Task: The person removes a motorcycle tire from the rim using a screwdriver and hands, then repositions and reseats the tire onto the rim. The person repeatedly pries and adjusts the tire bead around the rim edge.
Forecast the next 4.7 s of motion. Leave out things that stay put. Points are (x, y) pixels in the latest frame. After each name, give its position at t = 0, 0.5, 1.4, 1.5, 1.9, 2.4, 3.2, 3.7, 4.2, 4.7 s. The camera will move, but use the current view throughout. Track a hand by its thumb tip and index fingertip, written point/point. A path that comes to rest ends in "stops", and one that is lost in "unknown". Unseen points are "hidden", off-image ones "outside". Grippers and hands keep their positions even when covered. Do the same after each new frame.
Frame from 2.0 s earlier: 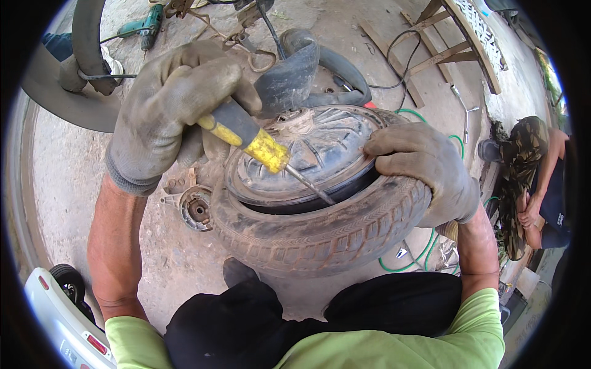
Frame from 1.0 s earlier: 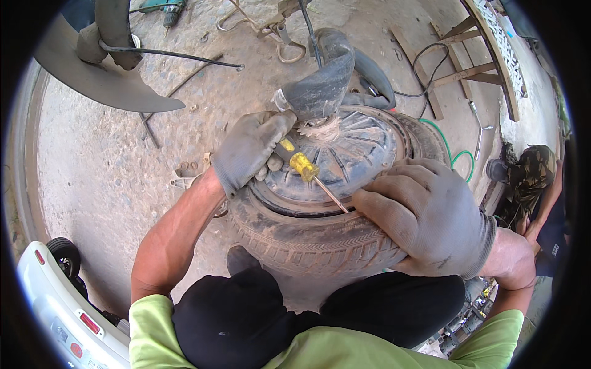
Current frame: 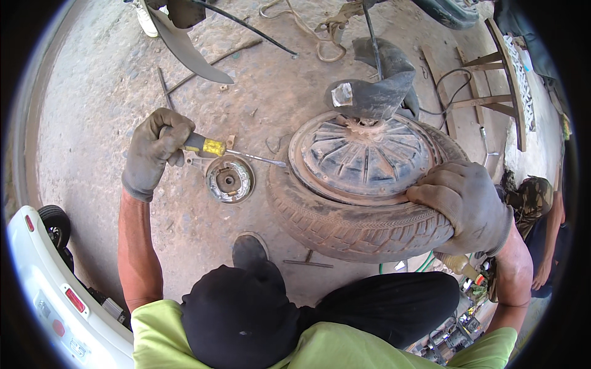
yellow and gray screwdriver: (220, 149) (228, 153) (268, 146) (274, 143) hidden hidden (357, 139) (326, 117) (264, 68) (263, 134)
scooter wheel with worn tire: (368, 181) (368, 180) (363, 177) (364, 178) (361, 176) (356, 183) (376, 182) (387, 173) stops
left hand: (182, 125)/(183, 127) (197, 116)/(205, 142) (278, 156)/(255, 140) (284, 156)/(264, 136) (336, 150)/(310, 123) (405, 144)/(383, 125) (419, 131)/(397, 94) (335, 82)/(335, 97) (267, 49)/(272, 58) (239, 116)/(241, 113)
right hand: (417, 234)/(413, 194) (420, 233)/(414, 193) (419, 226)/(411, 190) (420, 225)/(410, 189) (421, 223)/(409, 184) (414, 221)/(401, 178) (360, 228)/(362, 191) (405, 230)/(394, 184) (414, 228)/(394, 180) (416, 227)/(405, 191)

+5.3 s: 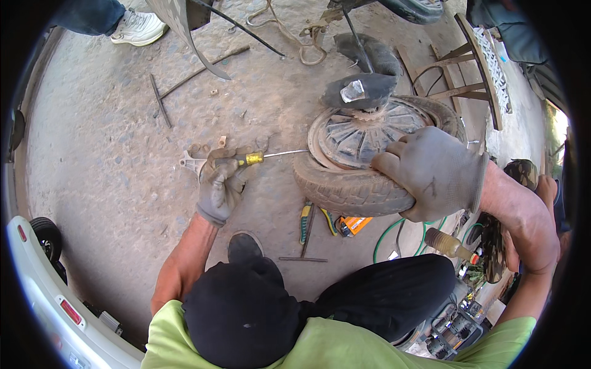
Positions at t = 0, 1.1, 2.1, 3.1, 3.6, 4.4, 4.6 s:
yellow and gray screwdriver: (258, 158) (306, 99) (333, 118) (317, 112) (304, 108) (225, 146) (207, 165)
scooter wheel with worn tire: (374, 152) (371, 149) (386, 147) (332, 168) (336, 168) (348, 168) (348, 167)
left hand: (233, 164)/(233, 152) (322, 108)/(322, 100) (368, 80)/(369, 83) (309, 57)/(320, 70) (297, 63)/(305, 75) (177, 115)/(192, 115) (155, 139)/(171, 136)
right hand: (406, 202)/(390, 169) (406, 195)/(390, 156) (345, 202)/(344, 182) (384, 226)/(357, 153) (370, 225)/(347, 157) (387, 236)/(361, 169) (388, 236)/(363, 169)

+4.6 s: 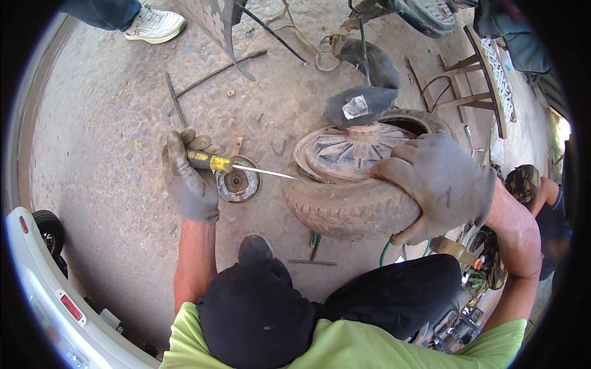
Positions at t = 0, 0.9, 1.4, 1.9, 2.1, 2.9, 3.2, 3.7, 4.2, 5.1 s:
yellow and gray screwdriver: (225, 165) (300, 108) (313, 102) (313, 100) (324, 111) (303, 128) (325, 129) (278, 99) (285, 190) (329, 151)
scooter wheel with worn tire: (366, 171) (359, 167) (354, 170) (345, 171) (349, 175) (376, 164) (393, 164) (405, 159) (404, 161) (400, 162)
left hand: (173, 137)/(188, 136) (310, 50)/(304, 46) (341, 62)/(330, 64) (339, 73)/(325, 82) (353, 82)/(342, 86) (306, 99)/(313, 108) (322, 91)/(320, 92) (285, 88)/(279, 109) (287, 201)/(292, 179) (363, 83)/(343, 99)
right hand: (401, 237)/(381, 173) (399, 225)/(381, 162) (396, 222)/(374, 161) (388, 228)/(364, 164) (394, 230)/(371, 167) (347, 218)/(325, 172) (400, 219)/(374, 167) (420, 216)/(386, 168) (420, 217)/(385, 167) (412, 217)/(379, 168)

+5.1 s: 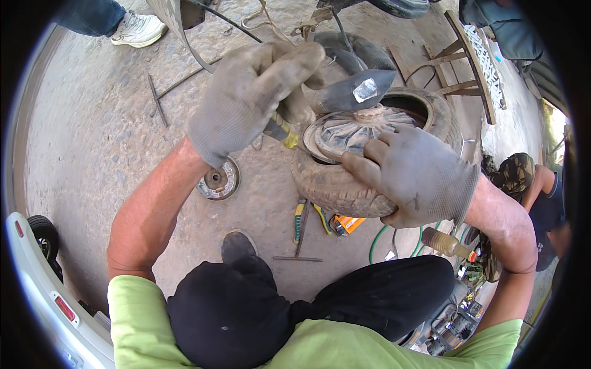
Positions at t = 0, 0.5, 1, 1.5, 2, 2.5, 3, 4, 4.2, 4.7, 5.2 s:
yellow and gray screwdriver: (289, 138) (322, 104) (307, 98) (294, 95) (315, 90) (326, 107) (305, 119) (287, 104) (298, 107) (324, 111) (198, 84)
scooter wheel with worn tire: (375, 149) (360, 151) (367, 152) (362, 152) (362, 149) (363, 152) (382, 150) (319, 163) (326, 160) (352, 159) (353, 157)
left hand: (315, 66)/(305, 87) (398, 51)/(371, 72) (360, 70)/(357, 76) (310, 31)/(317, 50) (344, 44)/(348, 62) (350, 61)/(343, 69) (302, 81)/(310, 90) (250, 40)/(269, 46) (267, 44)/(282, 52) (321, 71)/(311, 67) (213, 71)/(203, 85)
right hand: (392, 207)/(352, 157) (388, 202)/(348, 144) (377, 201)/(352, 151) (371, 209)/(351, 160) (371, 204)/(349, 153) (371, 210)/(349, 162) (369, 216)/(358, 169) (394, 221)/(366, 158) (394, 220)/(364, 154) (377, 208)/(371, 160) (377, 208)/(375, 163)

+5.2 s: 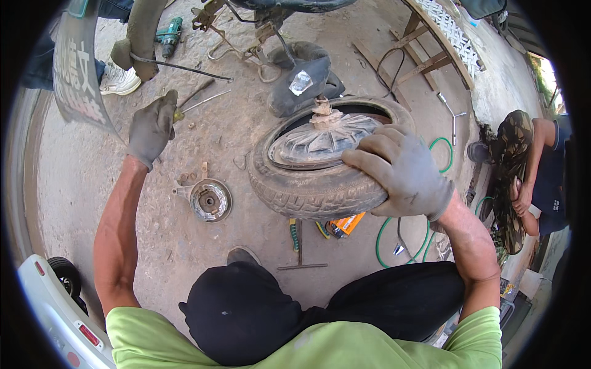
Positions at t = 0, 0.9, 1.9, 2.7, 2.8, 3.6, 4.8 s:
yellow and gray screwdriver: (180, 114) (251, 197) (279, 113) (269, 145) (268, 145) hidden hidden
scooter wheel with worn tire: (329, 154) (338, 154) (341, 152) (338, 152) (338, 153) (313, 131) (300, 133)
left hand: (190, 101)/(185, 115) (250, 211)/(242, 202) (327, 45)/(302, 52) (280, 99)/(270, 103) (276, 103)/(267, 107) (295, 156)/(257, 78) (267, 134)/(254, 62)
right hand: (365, 200)/(349, 155) (360, 204)/(344, 160) (361, 211)/(332, 165) (360, 200)/(340, 156) (358, 200)/(339, 156) (326, 139)/(305, 97) (307, 131)/(292, 75)

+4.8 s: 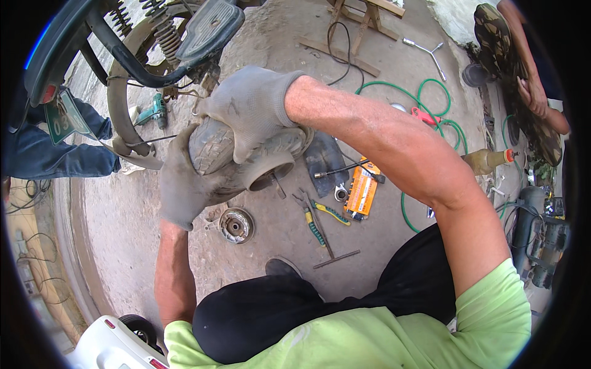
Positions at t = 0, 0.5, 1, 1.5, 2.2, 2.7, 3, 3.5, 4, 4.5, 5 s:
scooter wheel with worn tire: (248, 154) (232, 147) (247, 149) (246, 152) (237, 151) (233, 149) (239, 146) (243, 139) (252, 127) (262, 119) (259, 118)
left hand: (225, 167)/(192, 125) (192, 190)/(165, 156) (229, 203)/(202, 170) (226, 179)/(205, 130) (211, 184)/(188, 153) (210, 168)/(192, 143) (217, 173)/(193, 148) (215, 161)/(197, 141) (241, 127)/(211, 109) (261, 94)/(237, 98) (254, 107)/(216, 103)
right hand: (247, 152)/(220, 118) (286, 142)/(270, 117) (263, 147)/(257, 96) (239, 159)/(229, 117) (236, 145)/(234, 107) (219, 148)/(212, 109) (225, 144)/(212, 111) (220, 132)/(214, 98) (256, 86)/(241, 51) (239, 237)/(233, 216) (214, 177)/(205, 178)

